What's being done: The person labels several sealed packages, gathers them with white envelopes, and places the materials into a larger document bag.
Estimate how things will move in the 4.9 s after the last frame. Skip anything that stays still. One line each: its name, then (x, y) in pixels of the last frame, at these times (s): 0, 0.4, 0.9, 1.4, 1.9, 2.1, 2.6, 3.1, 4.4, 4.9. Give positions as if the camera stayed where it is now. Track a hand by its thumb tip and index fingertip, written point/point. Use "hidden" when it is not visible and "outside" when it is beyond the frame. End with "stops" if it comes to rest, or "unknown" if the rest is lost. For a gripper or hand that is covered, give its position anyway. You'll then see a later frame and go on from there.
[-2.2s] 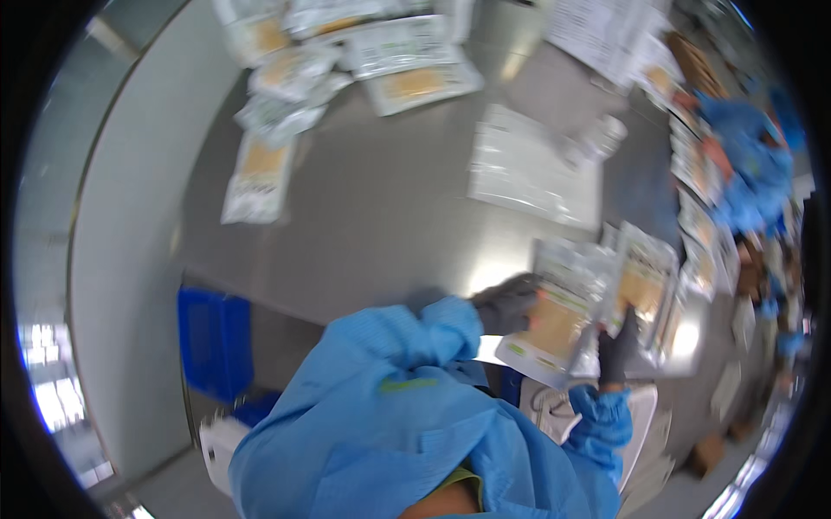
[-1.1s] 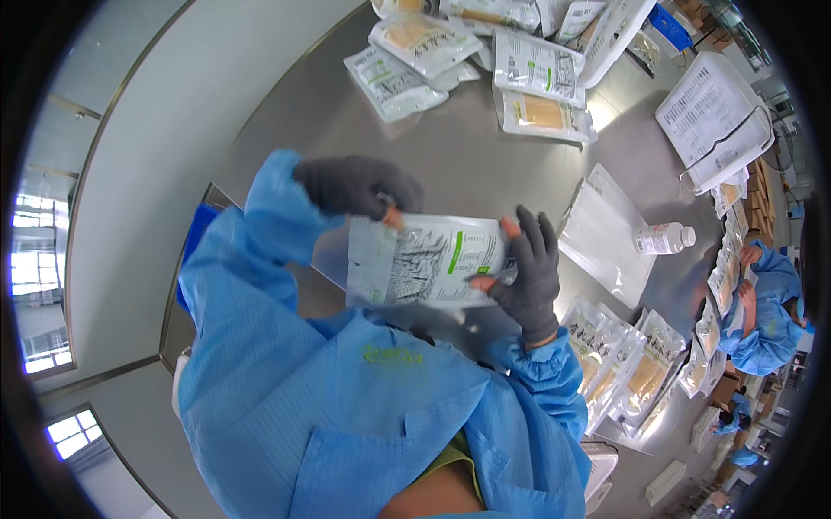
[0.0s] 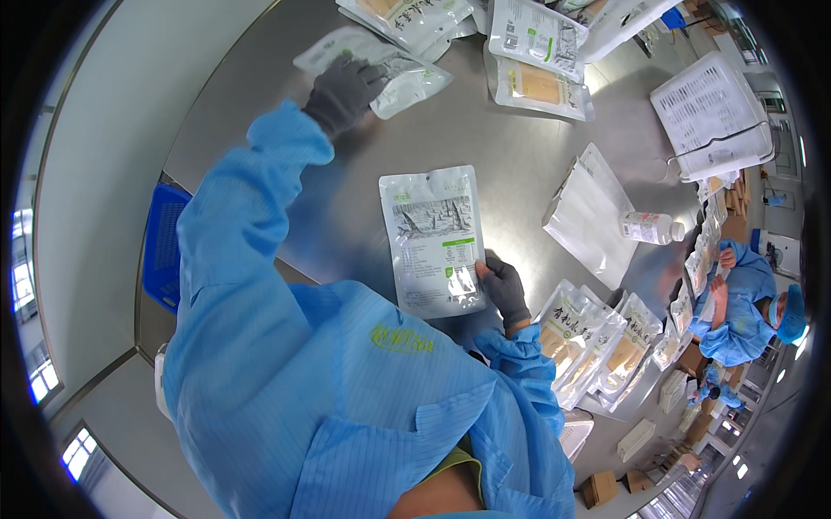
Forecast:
sealed bamboo shoot pouch: (434, 241) (447, 244) (471, 274) (484, 266) (487, 275) (481, 298) (490, 290) (491, 281) (497, 286) (497, 286)
sealed bamboo shoot pouch: (353, 60) (363, 107) (383, 132) (377, 194) (455, 231) (476, 229) (476, 236) (420, 248) (433, 263) (433, 263)
left hand: (369, 90)/(380, 78) (306, 61)/(321, 52) (308, 112)/(328, 99) (320, 209)/(329, 191) (434, 231)/(441, 209) (439, 301)/(452, 252) (431, 277)/(438, 249) (383, 298)/(394, 268) (552, 170)/(562, 151) (575, 171)/(579, 155)
right hand: (477, 263)/(472, 256) (486, 270)/(484, 269) (442, 309)/(449, 292) (457, 267)/(472, 253) (485, 270)/(495, 251) (502, 265)/(496, 250) (493, 254)/(488, 248) (472, 296)/(498, 272) (584, 179)/(590, 177) (591, 181)/(596, 181)

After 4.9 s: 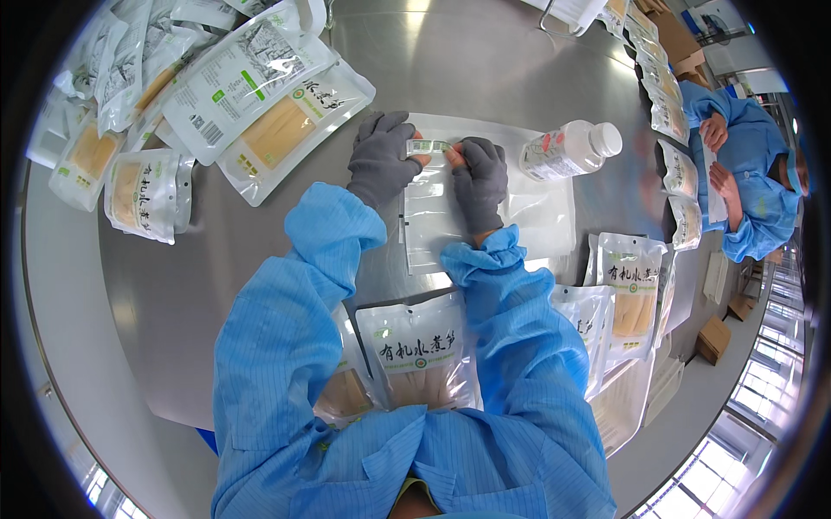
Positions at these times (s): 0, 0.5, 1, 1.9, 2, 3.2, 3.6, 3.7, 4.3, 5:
small green and white sticker label: (438, 147) (430, 151) (428, 152) (447, 152) (449, 153) (424, 320) (412, 326) stops
small green and white sticker label: (417, 147) (417, 147) (417, 147) (422, 147) (422, 148) (406, 171) stops
left hand: (422, 160)/(413, 136) (417, 164)/(411, 143) (417, 165)/(410, 143) (437, 153)/(444, 137) (438, 154)/(445, 139) (374, 373)/(397, 348) (372, 375)/(405, 346) (372, 375)/(404, 346) (373, 374)/(401, 341) (374, 369)/(392, 332)
right hand: (449, 155)/(456, 149) (448, 164)/(450, 146) (443, 176)/(442, 151) (456, 166)/(466, 153) (458, 172)/(466, 157) (437, 319)/(430, 320) (422, 324)/(422, 322) (421, 325)/(421, 323) (417, 327)/(419, 326) (429, 319)/(440, 302)

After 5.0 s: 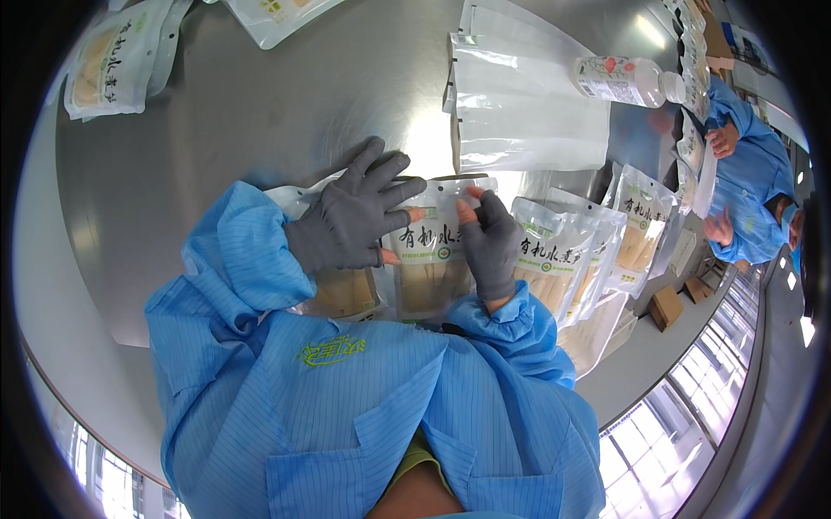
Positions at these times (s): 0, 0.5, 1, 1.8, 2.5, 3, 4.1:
small green and white sticker label: (464, 39) (464, 39) (464, 39) (494, 42) (503, 55) (501, 48) (457, 162)
left hand: (382, 259)/(409, 216) (389, 256)/(413, 214) (390, 250)/(422, 211) (471, 52)/(472, 31) (490, 48)/(487, 49) (480, 40)/(475, 41) (283, 102)/(283, 77)
right hand: (455, 206)/(466, 189) (444, 206)/(472, 167) (498, 103)/(514, 89) (488, 53)/(500, 50) (495, 65)/(503, 60) (492, 88)/(505, 66) (475, 170)/(464, 156)

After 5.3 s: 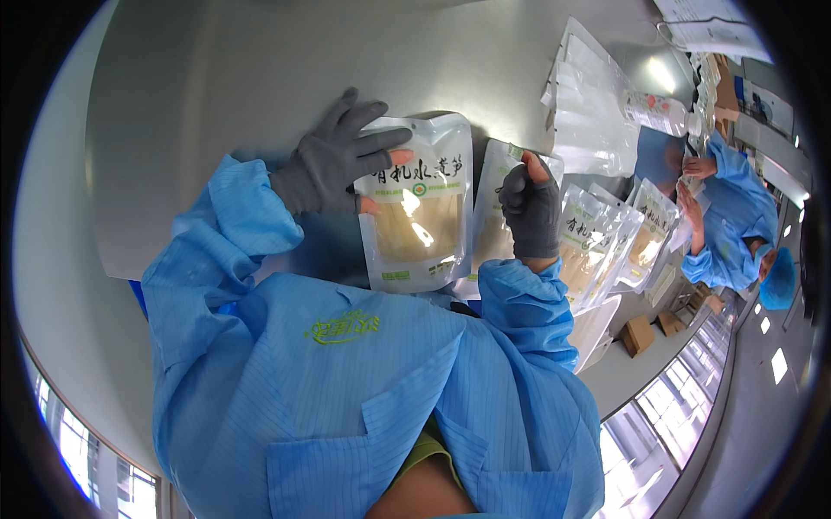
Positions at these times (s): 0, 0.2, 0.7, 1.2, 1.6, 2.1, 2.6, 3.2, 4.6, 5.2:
sealed bamboo shoot pouch: (497, 218) (497, 218) (497, 218) (497, 218) (497, 218) (497, 218) (497, 218) (497, 218) (521, 224) (519, 231)
sealed bamboo shoot pouch: (415, 204) (414, 202) (411, 209) (411, 209) (411, 209) (411, 209) (411, 209) (411, 209) (412, 201) (377, 174)
small green and white sticker label: (515, 154) (499, 158) (408, 149) (406, 150) (403, 152) (409, 153) (411, 151) (411, 154) hidden hidden
left hand: (368, 206)/(390, 158) (369, 205)/(393, 164) (377, 215)/(403, 173) (378, 215)/(398, 174) (376, 217)/(400, 170) (371, 204)/(388, 153) (374, 204)/(392, 156) (374, 203)/(395, 158) (374, 173)/(389, 138) (335, 148)/(322, 107)
right hand: (532, 157)/(513, 156) (516, 162)/(498, 160) (422, 143)/(416, 153) (421, 144)/(417, 155) (417, 146)/(417, 154) (422, 143)/(425, 150) (422, 145)/(429, 152) (424, 145)/(431, 152) (488, 241)/(496, 232) (515, 241)/(522, 221)

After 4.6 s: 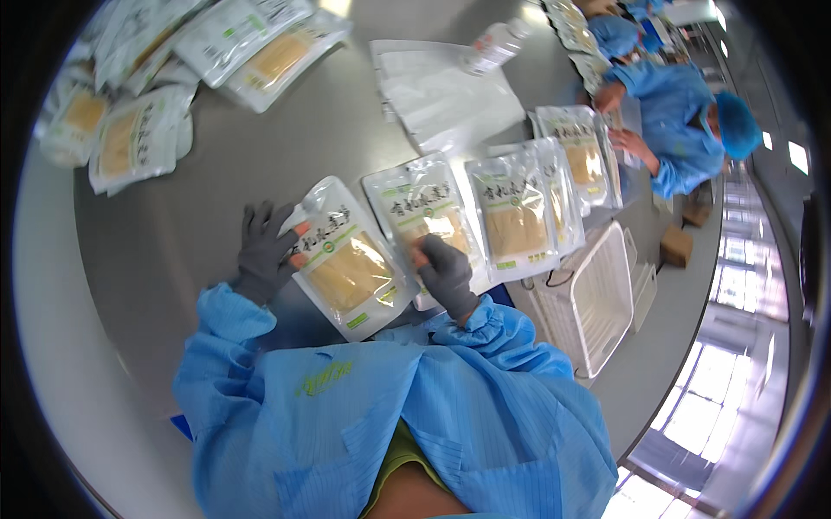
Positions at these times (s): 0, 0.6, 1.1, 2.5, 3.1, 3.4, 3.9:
sealed bamboo shoot pouch: (426, 223) (442, 231) (500, 253) (557, 212) (553, 203) stops
sealed bamboo shoot pouch: (344, 259) (313, 254) (380, 272) (490, 219) (498, 201) (498, 213) (490, 209)
sealed bamboo shoot pouch: (512, 215) (512, 215) (512, 215) (556, 202) (554, 194) stops
left hand: (305, 255)/(302, 225) (272, 252)/(248, 229) (371, 287)/(353, 260) (504, 225)/(482, 199) (480, 207)/(462, 183) (422, 141)/(387, 116) (406, 81)/(387, 59)
right hand: (420, 254)/(422, 243) (450, 239)/(452, 221) (475, 259)/(468, 255) (590, 232)/(605, 216) (527, 256)/(530, 236) (521, 260)/(521, 242) (512, 104)/(523, 81)

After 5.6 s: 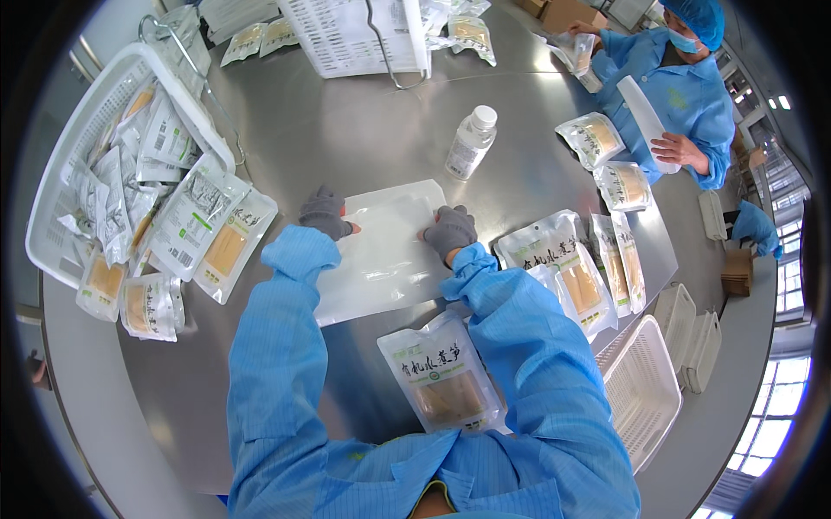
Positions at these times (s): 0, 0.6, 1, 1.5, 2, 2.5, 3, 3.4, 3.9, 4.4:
bunch of sealed bamboo shoot pouches: (619, 263) (619, 263) (619, 263) (619, 263) (619, 263) (611, 253) (614, 195) (618, 187) (611, 178) (602, 138)
stack of glossy white sheets: (380, 250) (381, 265) (363, 274) (280, 389) (424, 395) (463, 377) (514, 332) (534, 318) (533, 321) (559, 283)
left hand: (350, 229)/(336, 200) (355, 232)/(341, 209) (339, 240)/(340, 207) (302, 374)/(315, 353) (436, 408)/(437, 395) (471, 385)/(467, 373) (524, 341)/(520, 333) (544, 327)/(541, 322) (536, 327)/(533, 323) (564, 298)/(562, 296)
right hand: (420, 235)/(442, 214) (434, 215)/(433, 208) (402, 218)/(402, 207) (525, 352)/(571, 316) (622, 316)/(634, 315) (604, 282)/(627, 268) (618, 226)/(629, 209) (622, 219)/(628, 201) (619, 201)/(621, 179) (613, 167)/(612, 142)

